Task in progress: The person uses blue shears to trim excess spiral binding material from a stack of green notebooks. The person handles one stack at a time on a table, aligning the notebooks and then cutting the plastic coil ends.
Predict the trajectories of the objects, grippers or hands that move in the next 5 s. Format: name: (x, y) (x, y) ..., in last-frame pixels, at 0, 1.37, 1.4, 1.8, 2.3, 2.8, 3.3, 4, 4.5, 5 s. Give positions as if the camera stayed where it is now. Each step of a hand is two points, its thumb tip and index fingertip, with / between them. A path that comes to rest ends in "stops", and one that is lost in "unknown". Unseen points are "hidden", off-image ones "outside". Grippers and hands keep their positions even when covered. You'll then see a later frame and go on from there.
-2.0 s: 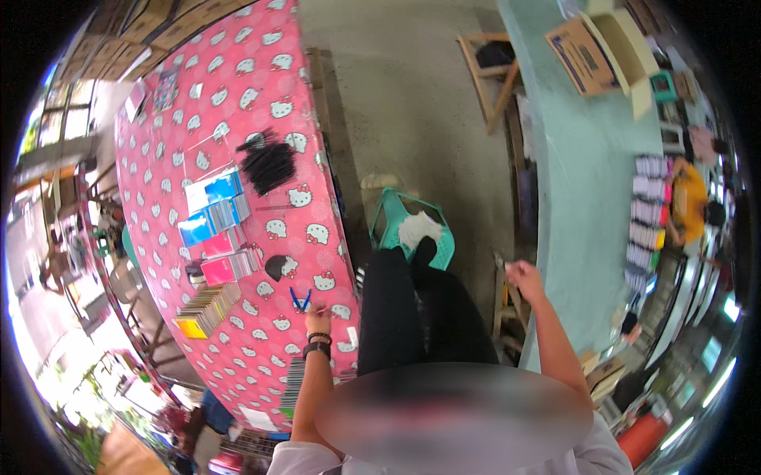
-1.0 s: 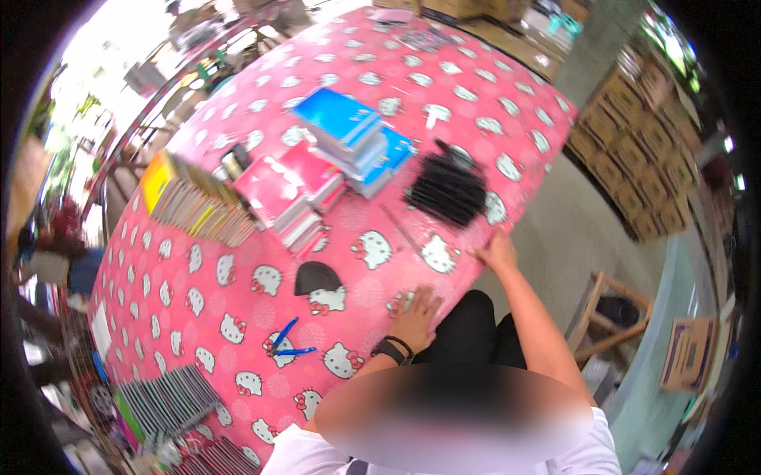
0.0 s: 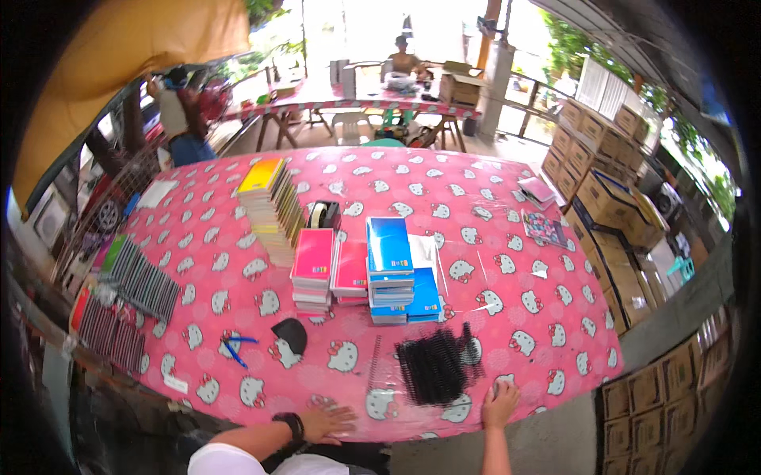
blue-handled shears: (235, 347) (235, 347) (235, 347) (235, 347) (235, 347) (235, 347) (235, 347) (257, 348) (259, 339) (259, 339)
left hand: (339, 442)/(353, 426) (306, 474)/(271, 473) (306, 474)/(271, 472) outside outside outside (213, 439)/(206, 429) (188, 358)/(179, 352) (193, 339)/(181, 329) (195, 341)/(190, 336)
right hand: (489, 389)/(499, 382) (514, 376)/(523, 367) (514, 376)/(523, 367) (516, 379)/(523, 369) (516, 380)/(522, 371) (556, 348)/(562, 341) (268, 376)/(266, 345) (264, 348)/(253, 321) (200, 297)/(195, 285) (200, 309)/(192, 297)

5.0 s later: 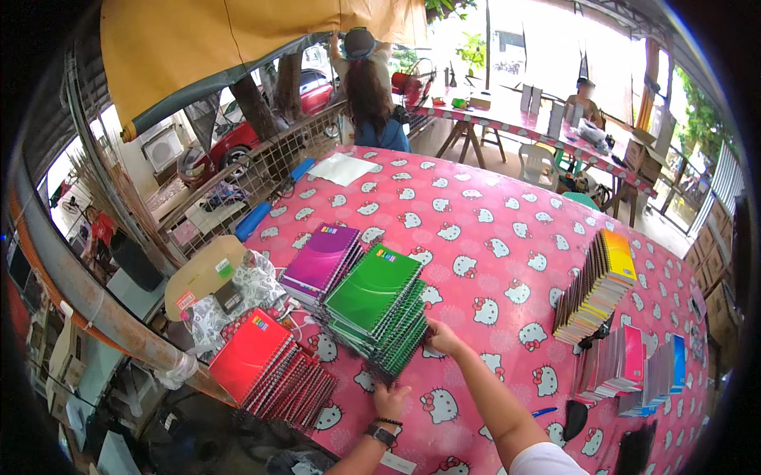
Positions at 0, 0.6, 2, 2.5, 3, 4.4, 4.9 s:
blue-handled shears: (541, 413) (541, 413) (541, 413) (531, 426) (538, 418) (545, 413) (540, 411)
stack of green spiral notebooks: (380, 311) (425, 331) (457, 355) (469, 362) (447, 362) (462, 363) (458, 359)
left hand: (410, 388)/(395, 373) (420, 402)/(411, 387) (435, 417)/(420, 403) (442, 420)/(430, 406) (432, 417)/(425, 408) (436, 413)/(426, 395) (429, 408)/(419, 386)
right hand: (420, 343)/(412, 324) (456, 377)/(451, 353) (508, 451)/(528, 422) (524, 435)/(540, 410) (531, 428)/(544, 413) (529, 415)/(543, 408) (527, 412)/(540, 406)

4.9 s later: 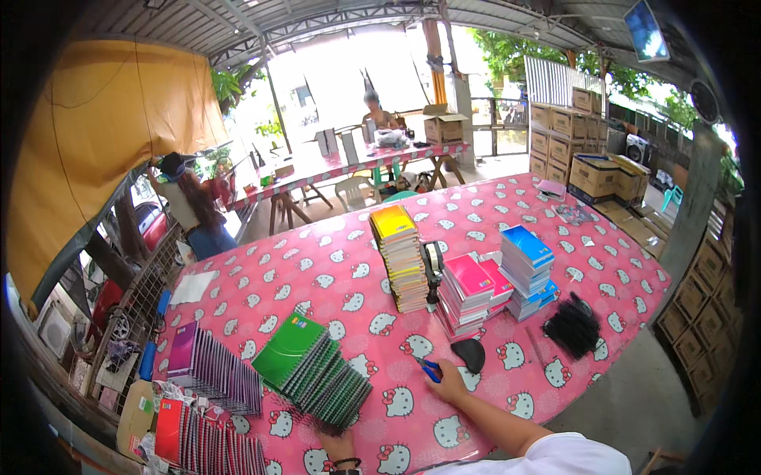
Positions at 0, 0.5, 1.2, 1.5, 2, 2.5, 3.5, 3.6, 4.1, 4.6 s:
left hand: (345, 425)/(324, 413) (355, 424)/(330, 418) (357, 422)/(335, 417) (361, 424)/(345, 423) (360, 423)/(345, 425) (349, 438)/(338, 430) (229, 407)/(197, 396) (218, 409)/(179, 398) (240, 458)/(205, 455) (242, 455)/(208, 450)
right hand: (426, 378)/(434, 366) (432, 377)/(441, 366) (436, 372)/(443, 360) (437, 371)/(443, 358) (436, 373)/(444, 361) (435, 374)/(443, 362) (433, 377)/(439, 354) stops

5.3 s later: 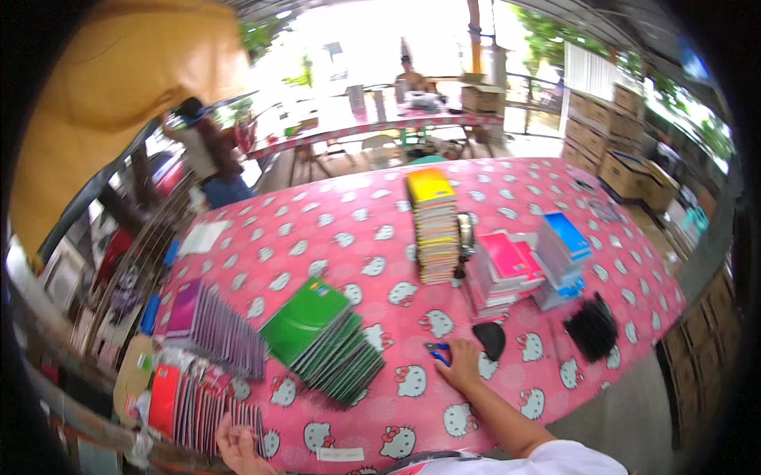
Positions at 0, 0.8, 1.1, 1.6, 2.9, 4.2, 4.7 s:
left hand: (243, 431)/(223, 414) (337, 418)/(326, 411) (344, 417)/(335, 410) (348, 417)/(341, 409) stops
right hand: (437, 364)/(448, 341) (486, 249)/(504, 226) (512, 203)/(537, 182) (513, 191)/(526, 182) (371, 333)/(398, 322) (447, 378)/(460, 350) (448, 378)/(460, 351)

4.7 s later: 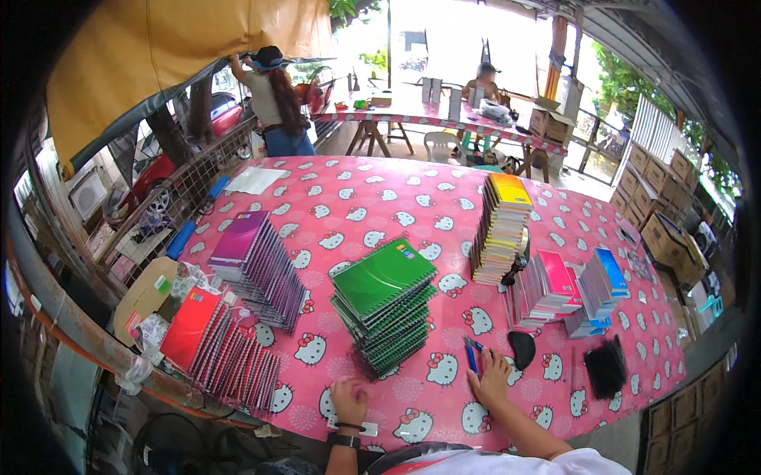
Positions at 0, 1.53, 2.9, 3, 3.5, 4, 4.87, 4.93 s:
blue-handled shears: (472, 353) (471, 348) (471, 348) (471, 348) (462, 347) (464, 353) (488, 337) (483, 332)
left hand: (362, 392)/(359, 384) (351, 391)/(349, 383) (341, 381)/(333, 369) (342, 380)/(334, 368) (357, 383)/(344, 367) (376, 381)/(364, 365) (396, 364)/(368, 341) (396, 361)/(368, 338)
right hand: (469, 373)/(487, 349) (602, 231)/(606, 212) (444, 367)/(457, 348) (445, 366)/(461, 346) (446, 362)/(468, 342) (456, 365)/(475, 346) (476, 350)/(491, 329) (480, 345)/(490, 326)

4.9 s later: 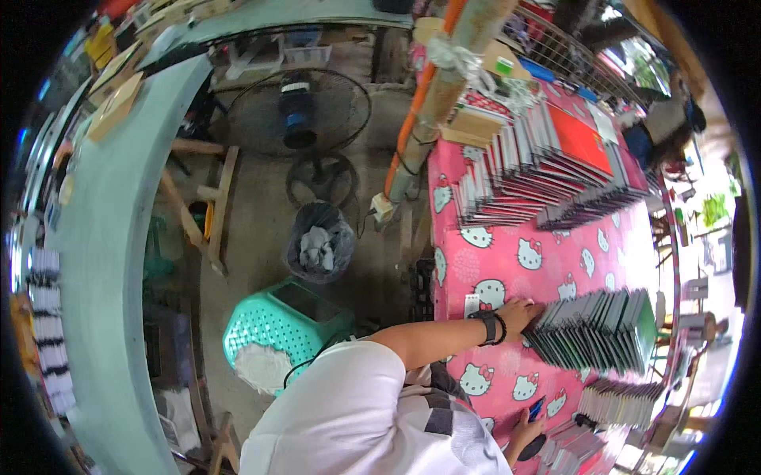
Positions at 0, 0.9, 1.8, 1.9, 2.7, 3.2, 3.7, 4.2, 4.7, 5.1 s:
blue-handled shears: (536, 407) (530, 386) (527, 394) (531, 392) (555, 383) (592, 350) (589, 351) stops
left hand: (522, 339)/(542, 307) (519, 335)/(529, 315) (527, 331)/(529, 317) (536, 332)/(539, 316) (588, 328)/(602, 301) (606, 326)/(613, 311) (602, 329)/(611, 317) (601, 319)/(609, 305) stops
right hand: (529, 409)/(542, 413) (541, 382)/(536, 367) (536, 383)/(537, 372) (535, 380)/(536, 370) (548, 377)/(559, 374) (578, 362)/(603, 359) (576, 364)/(599, 361) (575, 366)/(600, 363) (577, 366)/(601, 364) (577, 367)/(595, 368)

